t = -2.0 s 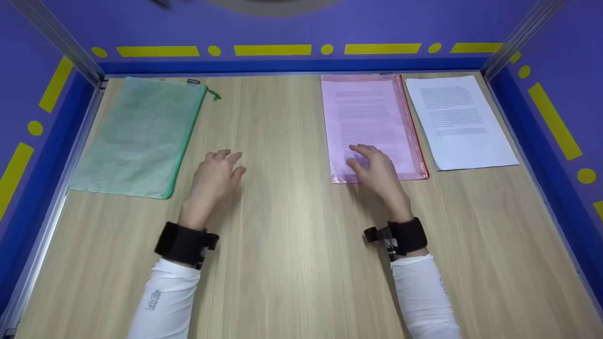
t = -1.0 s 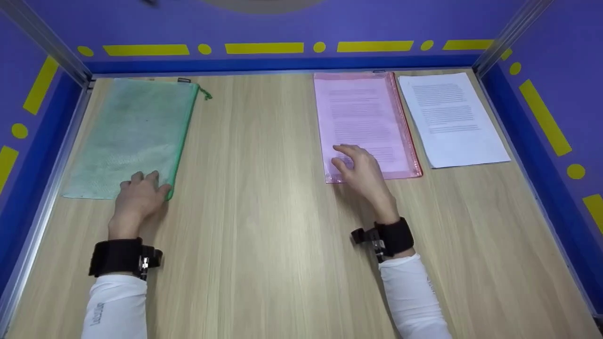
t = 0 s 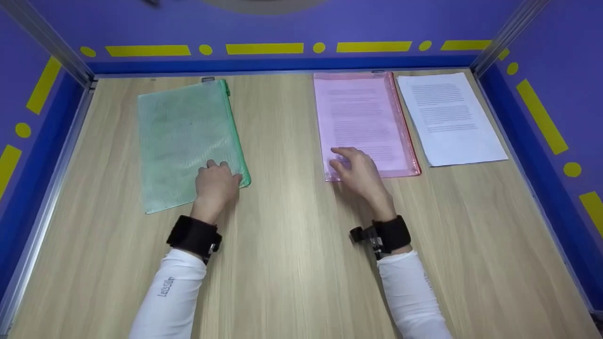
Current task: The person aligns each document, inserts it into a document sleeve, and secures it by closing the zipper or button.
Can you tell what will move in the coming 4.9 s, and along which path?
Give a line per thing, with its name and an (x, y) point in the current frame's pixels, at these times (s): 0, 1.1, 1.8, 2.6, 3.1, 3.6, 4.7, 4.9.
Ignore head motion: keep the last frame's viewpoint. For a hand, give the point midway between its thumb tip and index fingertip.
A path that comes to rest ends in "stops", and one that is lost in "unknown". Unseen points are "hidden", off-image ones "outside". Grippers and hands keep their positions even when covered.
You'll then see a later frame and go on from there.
green mesh zipper sleeve: (190, 141) (189, 141) (194, 136) (234, 137) (259, 142) (266, 149) (267, 184) (265, 184)
left hand: (235, 178) (213, 191) (227, 179) (281, 167) (311, 182) (301, 184) (214, 150) (212, 145)
right hand: (334, 159) (337, 161) (327, 164) (318, 156) (320, 154) (326, 154) (327, 160) (326, 161)

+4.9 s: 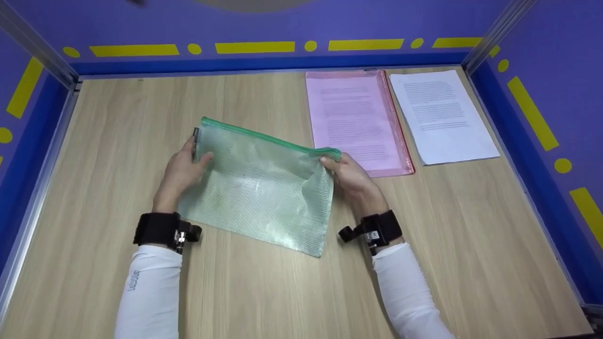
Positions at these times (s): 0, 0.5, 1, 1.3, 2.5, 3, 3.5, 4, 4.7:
green mesh zipper sleeve: (258, 186) (263, 184) (277, 173) (285, 156) (282, 155) (277, 150) (281, 153) (286, 149) (286, 149)
left hand: (203, 147) (208, 145) (215, 142) (219, 140) (222, 130) (228, 128) (264, 144) (278, 161) (281, 163)
right hand: (319, 161) (326, 158) (338, 148) (346, 151) (344, 147) (344, 142) (316, 158) (301, 165) (294, 159)

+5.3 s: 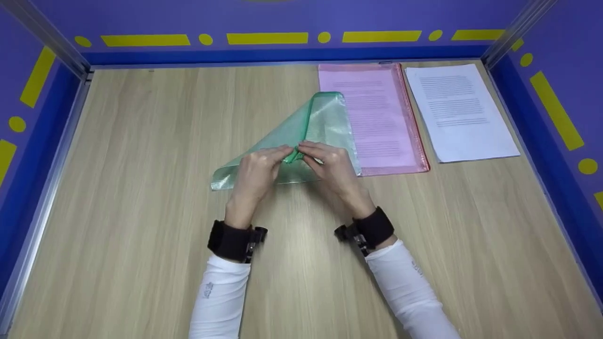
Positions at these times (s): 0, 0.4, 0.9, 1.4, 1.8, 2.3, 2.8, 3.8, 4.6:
green mesh zipper sleeve: (298, 143) (296, 143) (294, 143) (297, 144) (303, 152) (306, 160) (301, 163) (299, 168) (298, 170)
left hand: (292, 156) (291, 155) (288, 156) (283, 154) (272, 150) (257, 147) (245, 146) (234, 144) (239, 144)
right hand: (303, 156) (309, 157) (315, 149) (323, 137) (338, 130) (359, 125) (377, 124) (395, 126) (364, 129)

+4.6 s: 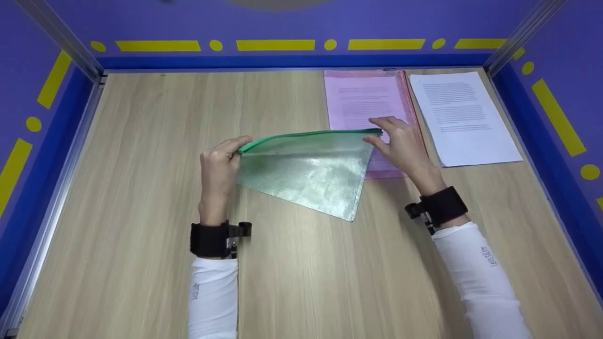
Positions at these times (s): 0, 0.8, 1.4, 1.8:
green mesh zipper sleeve: (305, 171) (305, 177) (299, 180) (289, 156)
left hand: (249, 146) (250, 145) (242, 132) (229, 128)
right hand: (369, 133) (325, 140) (327, 147) (339, 137)

